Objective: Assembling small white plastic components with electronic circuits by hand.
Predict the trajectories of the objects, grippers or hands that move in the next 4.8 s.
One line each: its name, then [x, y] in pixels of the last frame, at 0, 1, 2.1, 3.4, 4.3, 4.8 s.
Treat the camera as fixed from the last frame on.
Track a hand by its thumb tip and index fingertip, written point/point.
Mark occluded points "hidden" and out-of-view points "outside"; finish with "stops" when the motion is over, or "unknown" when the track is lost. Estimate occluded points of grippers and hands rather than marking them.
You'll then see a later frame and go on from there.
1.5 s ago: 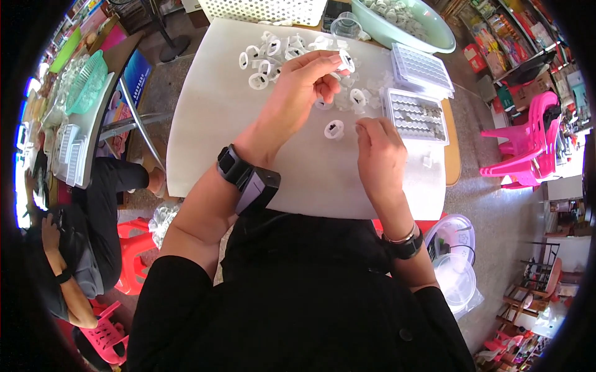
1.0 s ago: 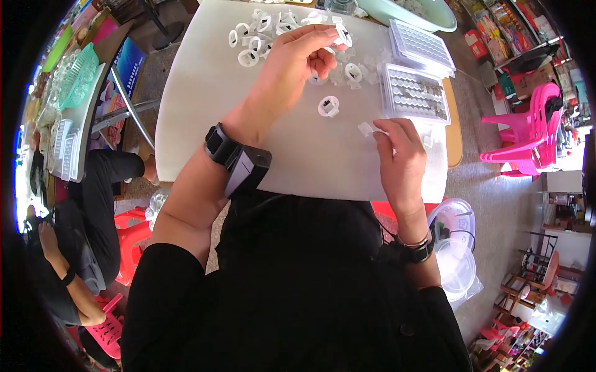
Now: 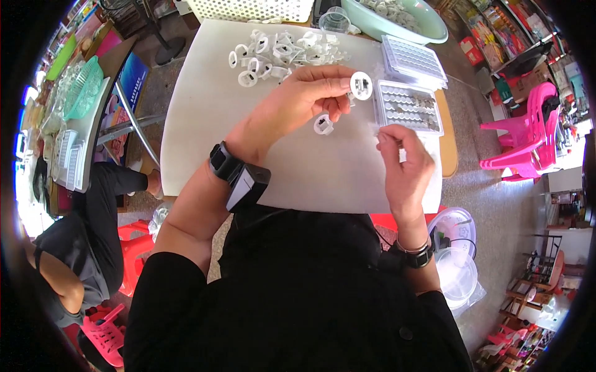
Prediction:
white plastic ring housing: [360, 86] [373, 117] [376, 116] [417, 45] hidden hidden
white plastic ring housing: [323, 124] [323, 124] [323, 124] [323, 124] [364, 107] [368, 116]
left hand: [346, 80]/[361, 80] [364, 113]/[379, 110] [371, 118]/[378, 110] [341, 68]/[342, 72] [354, 95]/[364, 101] [362, 99]/[372, 104]

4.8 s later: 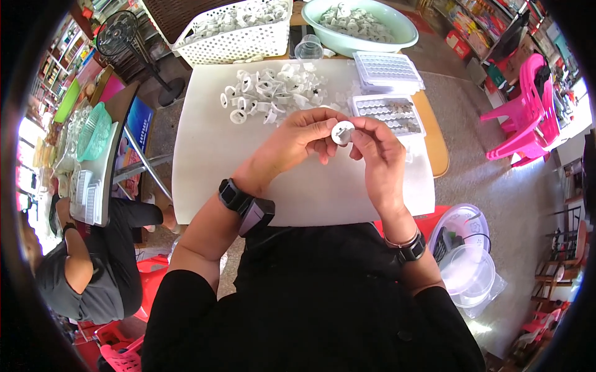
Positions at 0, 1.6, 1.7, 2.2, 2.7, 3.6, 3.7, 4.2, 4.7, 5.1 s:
right hand: [356, 134]/[353, 123] [362, 130]/[365, 124] [357, 132]/[360, 125] [350, 138]/[353, 131] [403, 117]/[402, 115] [359, 133]/[362, 126] [354, 133]/[358, 128] [354, 136]/[355, 123] [353, 134]/[354, 120] [355, 130]/[359, 124]

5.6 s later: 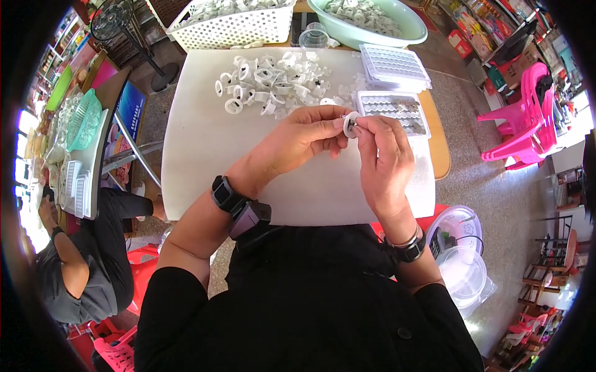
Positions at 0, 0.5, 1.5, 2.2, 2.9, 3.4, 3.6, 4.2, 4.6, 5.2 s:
left hand: [340, 119]/[356, 118] [339, 120]/[357, 121] [343, 123]/[357, 126] [344, 122]/[358, 125] [345, 124]/[358, 122] [344, 128]/[359, 127] stops
right hand: [361, 132]/[362, 123] [365, 128]/[367, 120] [361, 126]/[360, 119] [363, 128]/[362, 121] [361, 131]/[362, 114] [353, 129]/[353, 120] [354, 123]/[352, 119] [357, 130]/[354, 120] [356, 135]/[359, 119] [349, 147]/[356, 130]

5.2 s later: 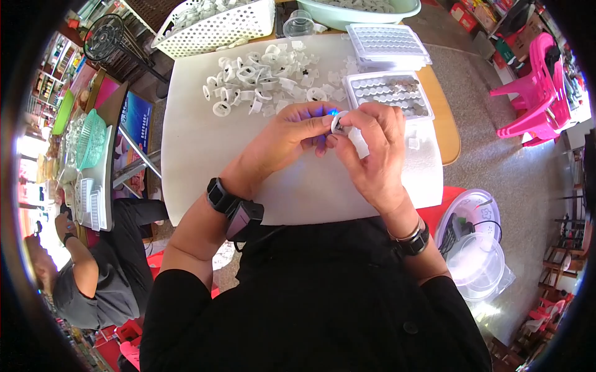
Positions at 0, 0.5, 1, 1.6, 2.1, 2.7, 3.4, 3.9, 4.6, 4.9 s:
white plastic ring housing: [340, 124] [337, 125] [320, 86] [297, 68] [291, 63] [294, 69] [311, 75] [333, 96] [349, 122] [350, 122]
white plastic ring housing: [316, 95] [316, 95] [316, 103] [317, 114] hidden hidden hidden hidden [261, 126] [261, 126]
small translucent plastic cover: hidden hidden hidden hidden hidden [332, 138] [352, 158] [363, 139] [352, 124] hidden
left hand: [330, 118]/[347, 115] [325, 107]/[345, 117] [306, 90]/[322, 86] [282, 72]/[297, 72] [279, 67]/[291, 64] [282, 72]/[295, 70] [301, 78]/[313, 77] [318, 99]/[335, 89] [338, 123]/[354, 114] [341, 124]/[354, 118]
right hand: [341, 138]/[344, 120] [354, 119]/[351, 109] [356, 108]/[352, 99] [327, 121]/[318, 98] [324, 107]/[317, 86] [336, 138]/[331, 118] [358, 160]/[352, 149] [366, 146]/[364, 137] [363, 134]/[357, 123] [361, 130]/[365, 115]

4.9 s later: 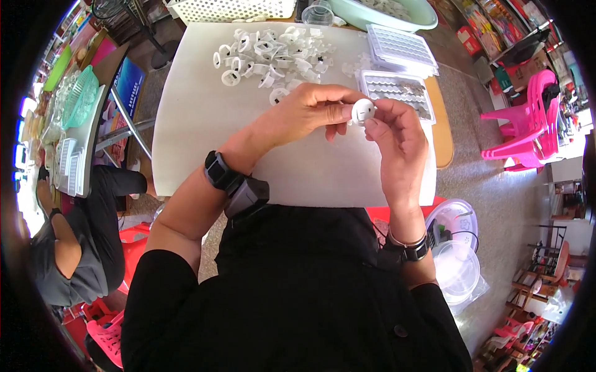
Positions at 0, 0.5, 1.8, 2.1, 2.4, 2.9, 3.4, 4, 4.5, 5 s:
white plastic ring housing: hidden hidden hidden [317, 71] [339, 74] [322, 78] [340, 101] [337, 96] [344, 102] [346, 98]
left hand: [357, 111]/[366, 109] [349, 108]/[356, 98] [266, 31]/[274, 35] [292, 42]/[296, 45] [322, 69]/[330, 67] [312, 69]/[313, 69] [331, 79]/[339, 93] [325, 81]/[342, 86] [334, 89]/[350, 91] [335, 86]/[351, 89]
right hand: [373, 121]/[379, 107] [363, 117]/[368, 107] [308, 83]/[306, 75] [321, 75]/[319, 71] [351, 76]/[342, 68] [333, 93]/[336, 74] [355, 105]/[353, 86] [439, 120]/[438, 116] [426, 106]/[425, 103] [360, 102]/[364, 98]

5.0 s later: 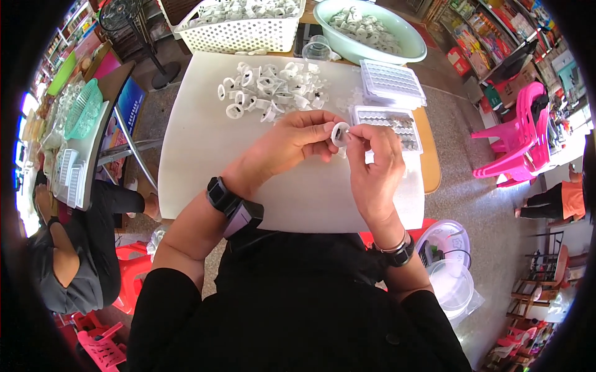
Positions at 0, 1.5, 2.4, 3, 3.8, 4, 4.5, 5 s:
white plastic ring housing: [341, 134] [344, 136] [345, 138] [348, 140] [347, 157] [347, 153] [348, 141] [348, 147]
left hand: [330, 122]/[345, 125] [337, 129]/[349, 130] [341, 131]/[356, 122] [341, 133]/[359, 127] [345, 148]/[362, 132] [345, 147]/[363, 134] [341, 132]/[356, 128] [345, 137]/[356, 134]
right hand: [353, 137]/[357, 134] [411, 144]/[412, 140] [353, 141]/[355, 135] [360, 145]/[363, 137] [350, 159]/[354, 146] [350, 155]/[353, 141] [358, 154]/[355, 144] [344, 158]/[354, 143]

